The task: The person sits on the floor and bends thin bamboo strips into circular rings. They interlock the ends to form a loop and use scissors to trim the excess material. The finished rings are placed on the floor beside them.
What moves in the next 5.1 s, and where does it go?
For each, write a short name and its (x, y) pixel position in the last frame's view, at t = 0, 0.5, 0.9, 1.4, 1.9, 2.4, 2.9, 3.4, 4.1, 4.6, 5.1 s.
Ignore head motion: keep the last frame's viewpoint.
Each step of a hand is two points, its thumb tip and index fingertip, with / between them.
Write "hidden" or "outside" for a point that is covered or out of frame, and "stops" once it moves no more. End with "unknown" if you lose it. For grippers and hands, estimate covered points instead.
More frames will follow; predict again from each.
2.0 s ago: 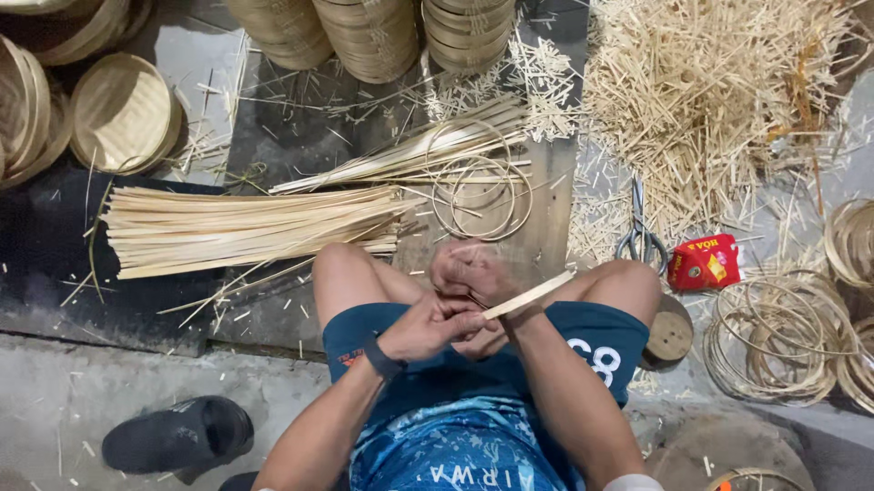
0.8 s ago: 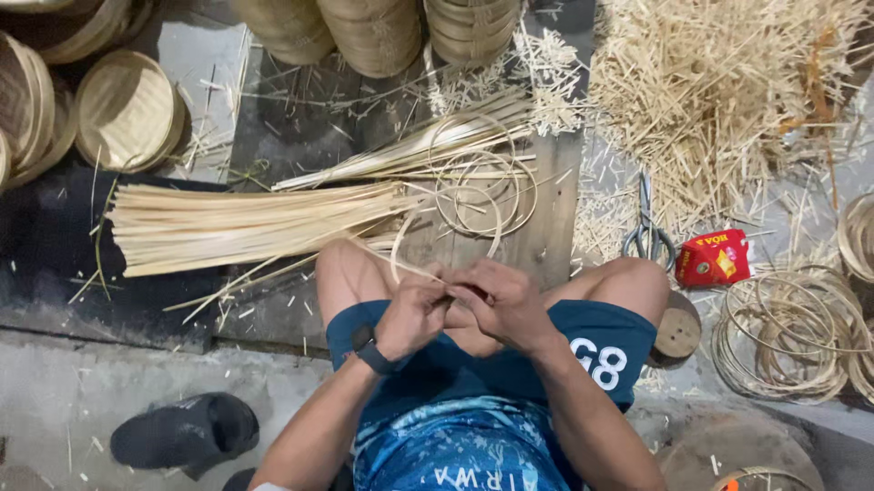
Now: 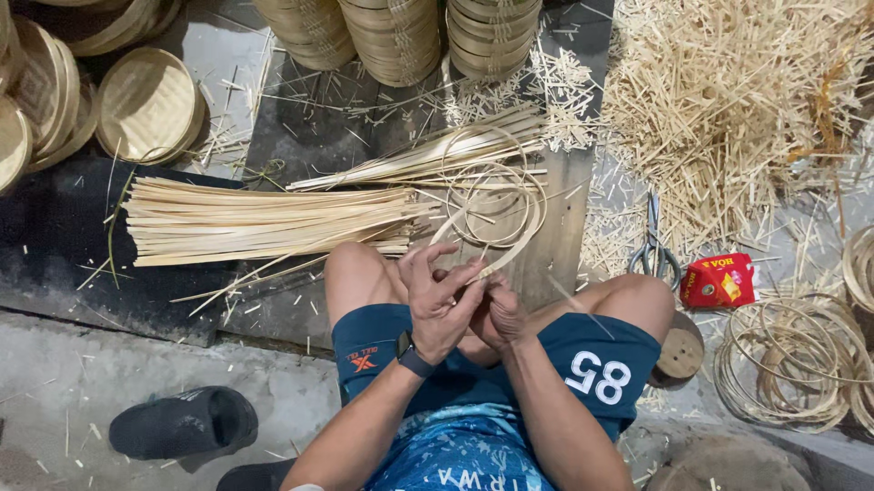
bamboo ring: (485, 235) (493, 322) (429, 309) (460, 338) (469, 284) (456, 305) (448, 281) (454, 288) (481, 207) (495, 221) (465, 257)
metal scissors: (654, 247) (654, 247) (654, 247) (654, 247) (654, 247) (654, 247) (654, 247) (659, 239) (690, 262) (550, 287) (525, 317)
left hand: (483, 280)/(482, 263) (458, 291)/(461, 294) (464, 282)/(470, 280) (468, 273)/(468, 283) (435, 275)/(431, 267) (427, 306)/(437, 291) (417, 289)/(421, 274) (419, 271)/(418, 276) (465, 217)/(465, 211) (475, 234)/(477, 229) (443, 250)/(446, 246)
right hand: (478, 277)/(460, 266) (461, 302)/(455, 290) (481, 281)/(484, 278) (483, 278)/(484, 275) (535, 256)/(519, 263) (442, 344)/(455, 367) (524, 331)/(519, 337) (645, 265)/(664, 262) (655, 283)/(668, 283) (541, 323)/(566, 312) (520, 329)/(533, 321)

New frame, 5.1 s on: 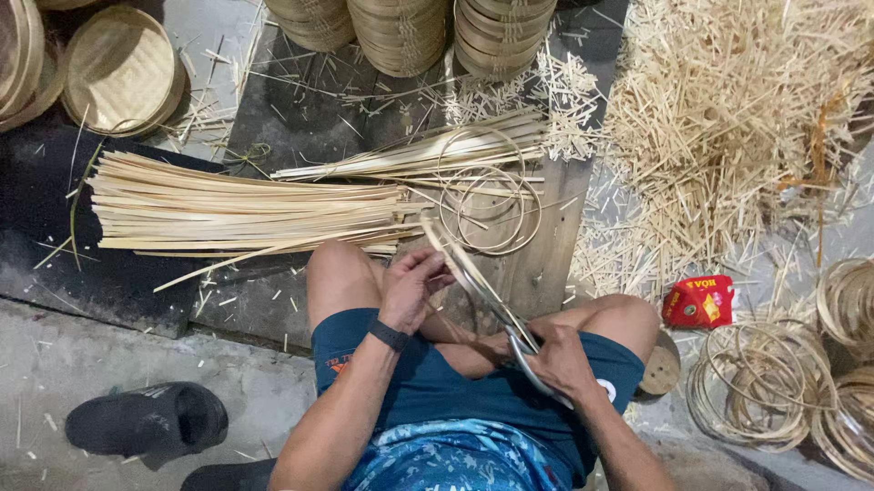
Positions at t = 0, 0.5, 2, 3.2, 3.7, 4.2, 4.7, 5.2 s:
bamboo ring: (457, 266) (393, 262) (415, 329) (412, 291) (471, 214) stops
metal scissors: (516, 334) (470, 284) (465, 276) stops
flat bamboo strip: (284, 247) (284, 247) (284, 247) (284, 247) (284, 247) (287, 229) (221, 208) (278, 241)
left hand: (435, 258)/(438, 253) (340, 248)/(349, 245) (409, 268)/(411, 289) (399, 245)/(397, 267) (291, 247)/(293, 255) (272, 249)/(276, 250) (219, 228)/(216, 229) (145, 282)/(140, 267)
right hand: (508, 343)/(521, 334) (493, 299)/(497, 284) (455, 284)/(458, 286) (483, 263)/(466, 282) (527, 230)/(527, 239) (547, 195)/(554, 182) (507, 220)/(515, 250) (499, 218)/(497, 217)

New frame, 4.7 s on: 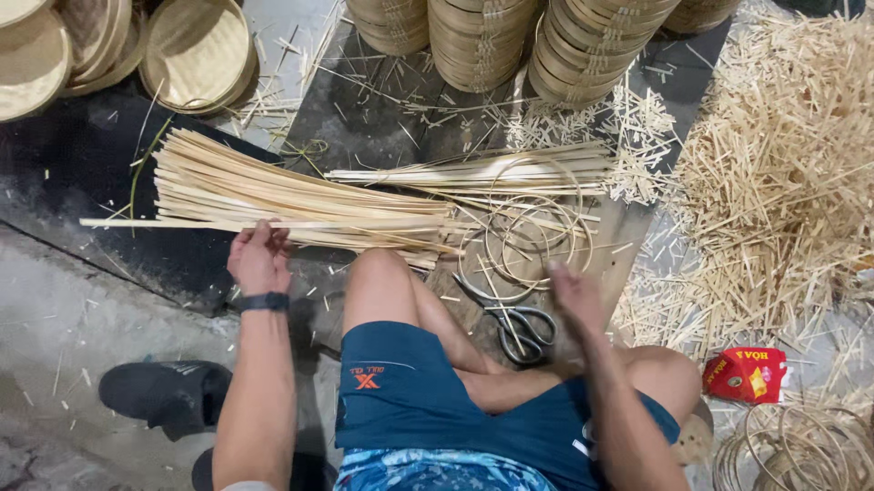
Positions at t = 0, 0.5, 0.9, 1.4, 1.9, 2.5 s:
flat bamboo strip: (273, 225) (351, 290) (345, 355) (298, 368) (294, 371) (327, 364)
left hand: (263, 223)/(261, 223) (189, 276)/(185, 258) (238, 268)/(266, 266) (346, 289)/(349, 294) (374, 296)/(369, 307) (389, 315)/(381, 319)
right hand: (550, 259)/(553, 290) (544, 262)/(542, 259) (494, 251)/(507, 230) (415, 294)/(381, 293) (399, 312)/(365, 309) (405, 328)/(390, 315)

